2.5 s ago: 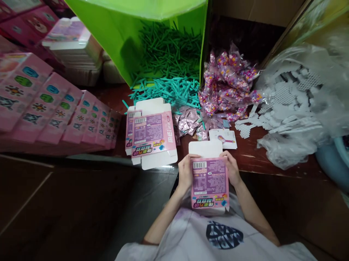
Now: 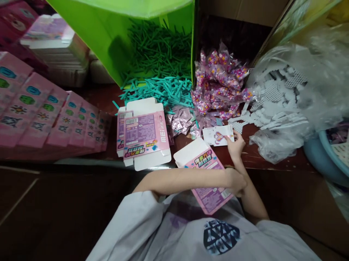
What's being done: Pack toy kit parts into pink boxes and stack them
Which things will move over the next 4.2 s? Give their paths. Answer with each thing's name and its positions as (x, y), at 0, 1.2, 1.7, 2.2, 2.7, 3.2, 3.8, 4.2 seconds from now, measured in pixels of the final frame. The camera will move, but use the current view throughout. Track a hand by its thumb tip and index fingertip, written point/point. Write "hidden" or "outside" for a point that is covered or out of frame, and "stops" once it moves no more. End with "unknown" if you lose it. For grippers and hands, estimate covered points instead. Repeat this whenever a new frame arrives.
pink toy kit box: (206, 178) (210, 168) (211, 177) stops
white instruction card: (219, 135) (211, 150) hidden hidden hidden hidden hidden hidden
white plastic pegboard: hidden hidden (249, 106) (248, 107) (229, 136) (226, 147) (220, 156) hidden
bag of colorful beads: hidden hidden hidden (242, 106) (194, 144) (194, 138) (205, 147) hidden
left hand: (241, 196)/(236, 190) (200, 141)/(204, 139) (193, 132)/(196, 127) (188, 127)/(190, 123) unknown
right hand: (226, 136)/(231, 131) (205, 164)/(210, 163) (238, 120)/(238, 116) (242, 109)/(243, 109) (220, 141)/(227, 142) (237, 143)/(226, 139) (223, 149)/(222, 148) (224, 158)/(222, 152)

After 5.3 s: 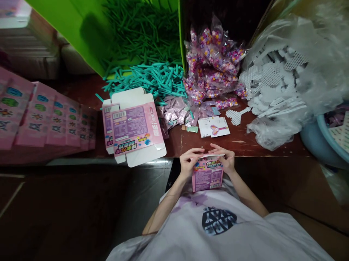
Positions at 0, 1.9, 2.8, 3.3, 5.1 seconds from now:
pink toy kit box: (136, 128) (133, 132) (174, 154) (193, 169) (207, 165)
white instruction card: (214, 127) (214, 127) (214, 127) (214, 127) (226, 125)
left hand: (199, 156)/(203, 156) (146, 166)/(140, 149) (151, 150)/(153, 140) unknown
right hand: (217, 155)/(213, 153) (212, 154)/(207, 148) (182, 167)/(179, 162) (207, 148)/(206, 141) (234, 124)/(236, 123)

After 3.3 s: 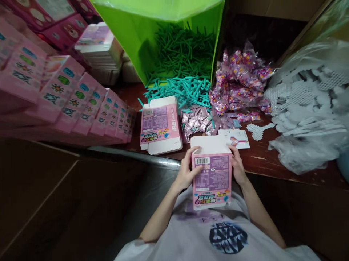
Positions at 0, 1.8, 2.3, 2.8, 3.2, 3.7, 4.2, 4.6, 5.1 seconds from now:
pink toy kit box: (212, 176) (224, 175) (225, 180) stops
white instruction card: (234, 138) (248, 138) hidden hidden hidden hidden hidden hidden hidden
white plastic pegboard: (257, 131) (257, 131) (257, 131) (249, 106) (271, 102) (294, 107) (276, 117) (234, 147) (241, 159)
bag of colorful beads: hidden hidden hidden hidden hidden (253, 117) (230, 141) (204, 133) (223, 148)
teal plastic tool: hidden hidden hidden hidden (202, 102) (219, 124) (207, 145) (212, 145) hidden
right hand: (227, 158)/(226, 150) (256, 138)/(258, 137) (266, 133)/(261, 123) (253, 114)/(254, 106) (272, 107)/(271, 107) (274, 111)/(278, 118) (249, 126)/(259, 133) (235, 160)/(240, 141) (242, 154)/(245, 147)

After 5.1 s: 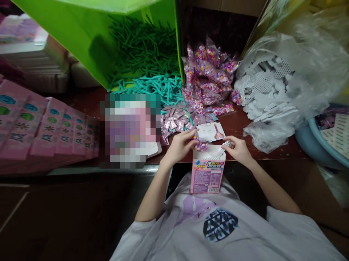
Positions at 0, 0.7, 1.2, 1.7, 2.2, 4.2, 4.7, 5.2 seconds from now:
pink toy kit box: (208, 174) (209, 174) (210, 173) (210, 172) (206, 183) hidden hidden hidden
pink toy kit box: (131, 133) (131, 133) (131, 133) (131, 133) (131, 133) (131, 133) (135, 134) (130, 122)
bag of colorful beads: (200, 144) (206, 150) (208, 148) hidden hidden hidden hidden hidden
left hand: (197, 141)/(199, 131) (210, 141)/(210, 138) (207, 143)/(208, 140) (202, 159)/(208, 154) (193, 164)/(199, 164) unknown
right hand: (220, 146)/(221, 139) (221, 148)/(222, 147) (220, 155)/(221, 158) (228, 154)/(225, 148) (215, 162)/(212, 161) (181, 184)/(174, 184) (146, 131)/(148, 121) (143, 136)/(149, 129)

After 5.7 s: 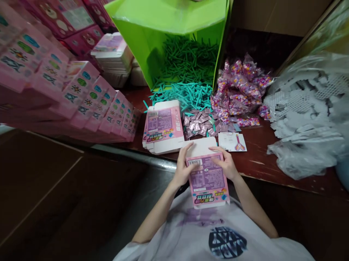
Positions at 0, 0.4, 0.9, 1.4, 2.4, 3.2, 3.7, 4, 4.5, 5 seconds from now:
pink toy kit box: (208, 178) (210, 181) (211, 182) (226, 199) (221, 184) stops
white instruction card: (233, 142) (233, 142) (233, 142) (233, 141) (243, 137) (225, 158) hidden hidden hidden hidden
white plastic pegboard: hidden hidden hidden hidden hidden hidden (275, 104) (272, 103) (267, 105) (222, 150)
bag of colorful beads: (264, 112) (264, 112) (264, 112) (264, 112) (264, 112) (264, 112) (264, 112) (265, 112) (261, 118) (231, 156)
teal plastic tool: (205, 149) (205, 149) (205, 149) (205, 149) (205, 149) (208, 148) (205, 140) (205, 139) (218, 159) hidden
small pink foil packet: hidden hidden hidden hidden (199, 129) (200, 140) hidden hidden hidden hidden
left hand: (197, 161)/(194, 150) (201, 154)/(202, 150) (202, 153)/(201, 160) (242, 188)/(239, 172) (205, 135)/(209, 132) (204, 151)/(210, 142) (203, 144)/(206, 143) (203, 146)/(204, 144) (209, 157)/(215, 158) (218, 150)/(215, 139)
right hand: (214, 154)/(212, 148) (222, 152)/(222, 154) (217, 154)/(218, 162) (240, 144)/(246, 141) (245, 140)/(246, 140) (231, 155)/(227, 151) (270, 118)/(279, 109) (268, 114)/(272, 113) (272, 122)/(282, 114) (235, 155)/(232, 146)

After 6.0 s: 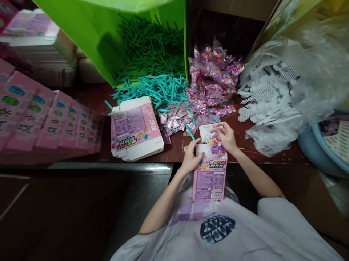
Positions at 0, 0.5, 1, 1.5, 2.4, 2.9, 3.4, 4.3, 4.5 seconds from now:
pink toy kit box: (210, 178) (210, 178) (209, 178) (209, 182) (203, 172) (62, 170) hidden hidden hidden
pink toy kit box: (137, 128) (137, 128) (137, 128) (137, 128) (137, 128) (137, 128) (137, 128) (168, 153) (170, 159)
bag of colorful beads: (216, 146) (215, 153) hidden hidden hidden hidden hidden hidden hidden
left hand: (204, 151)/(202, 139) (204, 151)/(204, 153) (198, 154)/(205, 156) (201, 162)/(200, 149) (186, 183)/(187, 163) unknown
right hand: (212, 131)/(212, 129) (214, 144)/(218, 142) (214, 161)/(214, 165) (217, 162)/(210, 153) (233, 169)/(218, 158) (220, 157)/(209, 153) (210, 157)/(201, 154) (178, 164)/(181, 145) (182, 169)/(177, 158)

